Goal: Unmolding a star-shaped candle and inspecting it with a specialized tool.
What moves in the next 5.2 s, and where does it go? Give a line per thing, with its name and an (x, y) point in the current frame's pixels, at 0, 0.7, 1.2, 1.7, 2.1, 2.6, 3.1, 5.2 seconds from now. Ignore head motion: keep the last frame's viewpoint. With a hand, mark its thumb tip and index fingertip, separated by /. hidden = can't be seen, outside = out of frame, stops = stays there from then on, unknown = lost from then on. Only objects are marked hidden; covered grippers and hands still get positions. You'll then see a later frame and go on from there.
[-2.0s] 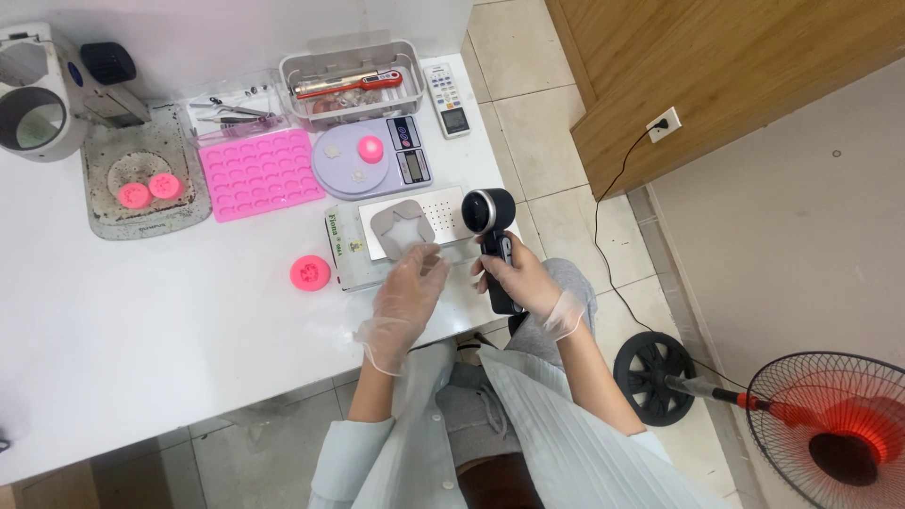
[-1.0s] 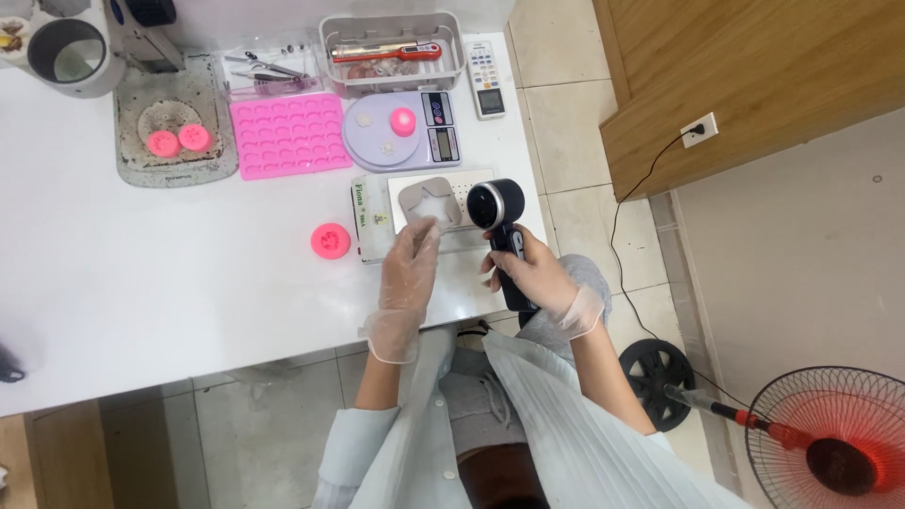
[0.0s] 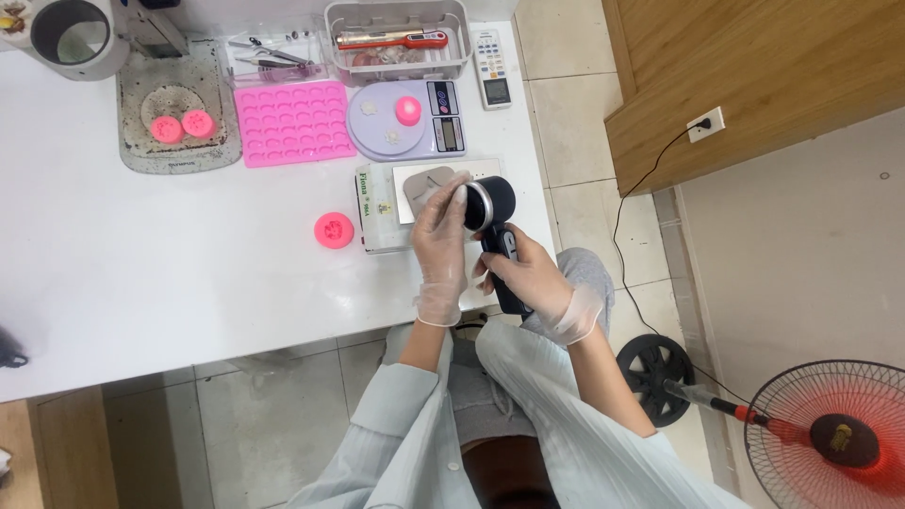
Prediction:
black handheld fan: (499, 236) (489, 242) (538, 236) (537, 230) (526, 227) (523, 223) (511, 248) (511, 248)
left hand: (460, 197)/(462, 179) (403, 198)/(426, 178) (334, 228)/(354, 212) (332, 290)/(337, 282) (383, 295)/(380, 282) (454, 255)/(456, 229) (437, 250)/(447, 240) outside
right hand: (488, 258)/(477, 240) (487, 258)/(477, 243) (535, 247)/(528, 237) (534, 236)/(550, 233) (519, 234)/(544, 230) (524, 238)/(545, 234) (553, 256)/(562, 254) (450, 164)/(466, 150)

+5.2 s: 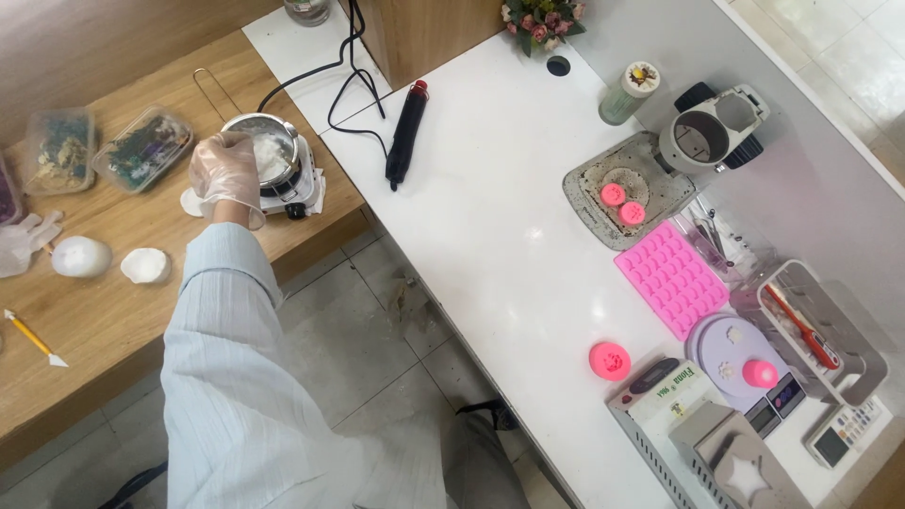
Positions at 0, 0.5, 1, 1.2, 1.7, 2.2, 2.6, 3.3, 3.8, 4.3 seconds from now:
gray silicone mold with white star candle: (747, 475) (747, 475) (747, 475) (747, 475) (739, 467) outside outside outside outside outside
left hand: (249, 140)/(245, 140) (235, 123)/(242, 133) (403, 203)/(403, 177) (542, 298)/(539, 272) (771, 503)/(756, 457) outside outside outside outside outside
right hand: (783, 454)/(807, 462) (828, 501)/outside outside outside outside outside outside outside outside outside

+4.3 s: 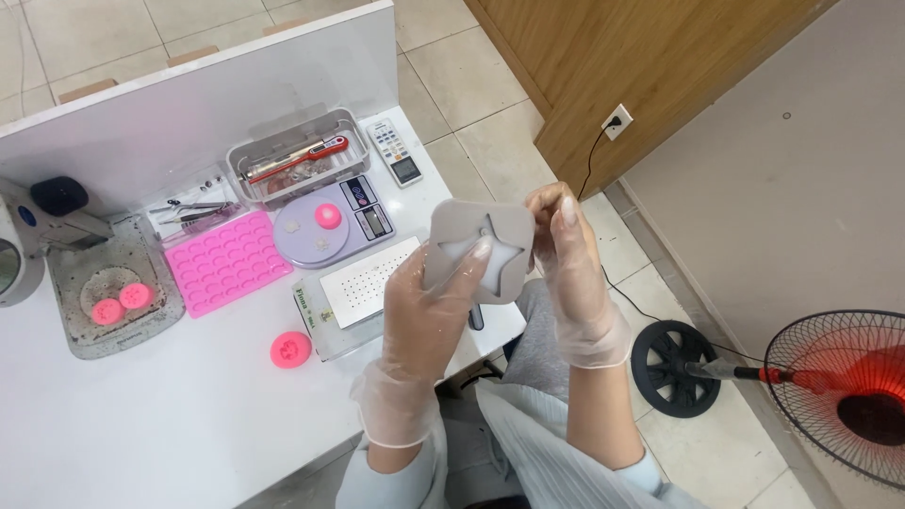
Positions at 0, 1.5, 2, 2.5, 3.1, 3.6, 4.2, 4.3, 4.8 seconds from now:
gray silicone mold with white star candle: (479, 252) (455, 281) (475, 239) (489, 222) (475, 244) (462, 246) (462, 250) (468, 263) (484, 279)
left hand: (479, 249)/(479, 238) (444, 267)/(438, 223) (485, 356)/(429, 274) (503, 375)/(442, 303) (462, 249)/(459, 224) (474, 239)/(451, 215) (472, 243)/(450, 220) (465, 243)/(458, 232) (460, 238)/(467, 261)
right hand: (568, 197)/(532, 222) (498, 227)/(483, 256) (522, 208)/(486, 222) (542, 194)/(504, 191) (547, 217)/(511, 229) (517, 222)/(486, 226) (515, 222)/(487, 232) (520, 213)/(503, 230) (506, 224)/(492, 238)

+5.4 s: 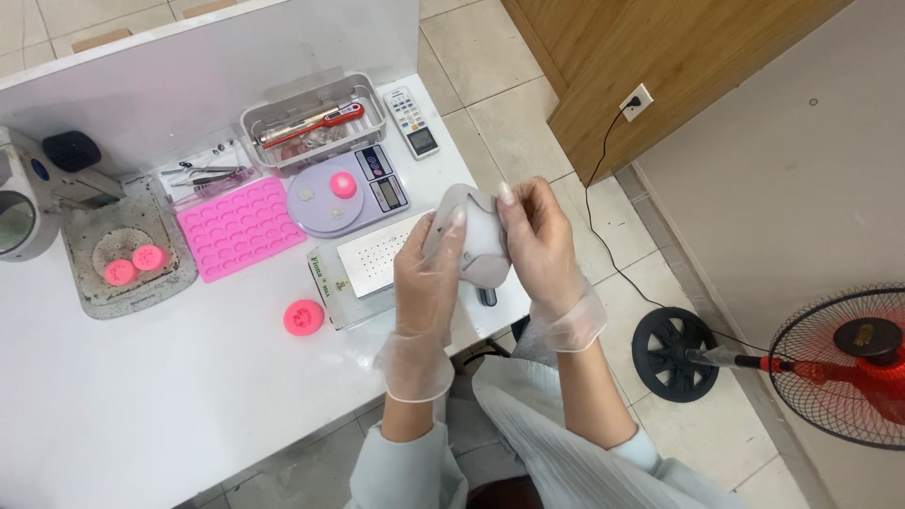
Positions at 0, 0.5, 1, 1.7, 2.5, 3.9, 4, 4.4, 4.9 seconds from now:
gray silicone mold with white star candle: (474, 238) (494, 282) (491, 274) (475, 235) (469, 244) (465, 216) stops
left hand: (460, 224)/(454, 215) (502, 262)/(498, 257) (493, 254)/(489, 246) (446, 212)/(459, 223) (435, 207)/(447, 206) (423, 206)/(435, 214) (418, 205)/(431, 213) (410, 200)/(421, 228) (412, 198)/(429, 220)
right hand: (511, 191)/(504, 212) (508, 228)/(510, 250) (514, 218)/(502, 235) (516, 195)/(489, 213) (507, 202)/(481, 224) (506, 194)/(488, 205) (503, 194)/(485, 206) (510, 194)/(475, 205) (509, 196)/(473, 206)

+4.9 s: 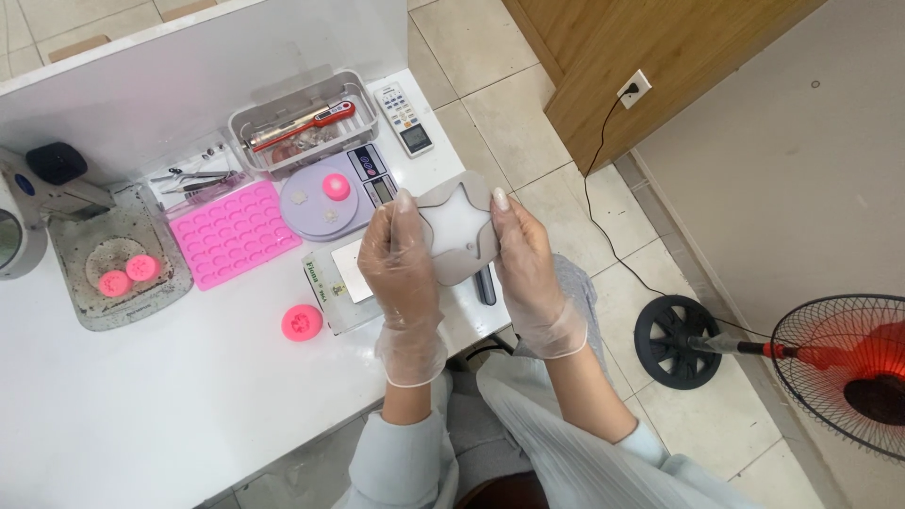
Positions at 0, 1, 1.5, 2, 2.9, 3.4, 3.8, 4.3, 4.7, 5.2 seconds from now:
gray silicone mold with white star candle: (455, 226) (467, 225) (469, 229) (477, 239) (471, 231) (469, 242) (465, 245) (464, 247) (463, 235) (471, 254)
left hand: (403, 202)/(422, 224) (420, 212)/(436, 235) (417, 212)/(436, 214) (428, 221)/(446, 219) (444, 211)/(454, 222) (437, 214)/(451, 209) (451, 210)/(456, 212) (445, 215)/(449, 212) (455, 229)/(456, 219) (481, 251)/(468, 231)
right hand: (502, 198)/(466, 208) (518, 193)/(482, 206) (520, 195)/(484, 204) (527, 193)/(494, 208) (506, 201)/(484, 207) (495, 209)/(475, 225) (492, 214)/(478, 234) (489, 210)/(468, 225) (505, 200)/(489, 213) (500, 209)/(490, 238)

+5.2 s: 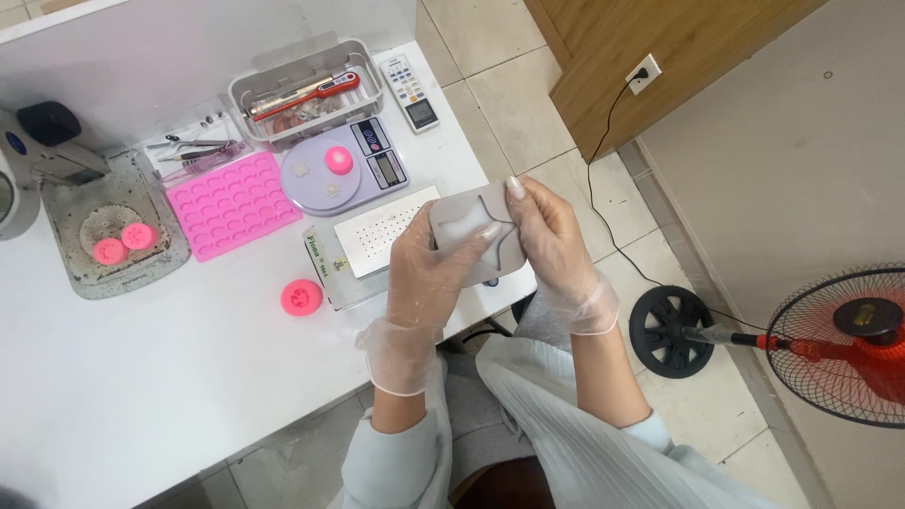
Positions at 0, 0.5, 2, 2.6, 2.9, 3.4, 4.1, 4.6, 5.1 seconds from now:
left hand: (490, 231)/(476, 210) (486, 227)/(467, 203) (429, 205)/(445, 208) (453, 194)/(469, 208) (446, 199)/(463, 201) (438, 197)/(471, 202) (436, 198)/(464, 199) (426, 197)/(461, 198) (424, 199)/(453, 201)
right hand: (510, 188)/(499, 218) (503, 197)/(496, 223) (517, 186)/(488, 203) (517, 190)/(483, 214) (517, 189)/(479, 209) (511, 189)/(475, 209) (510, 186)/(466, 210) (502, 190)/(467, 216) (492, 190)/(463, 202)

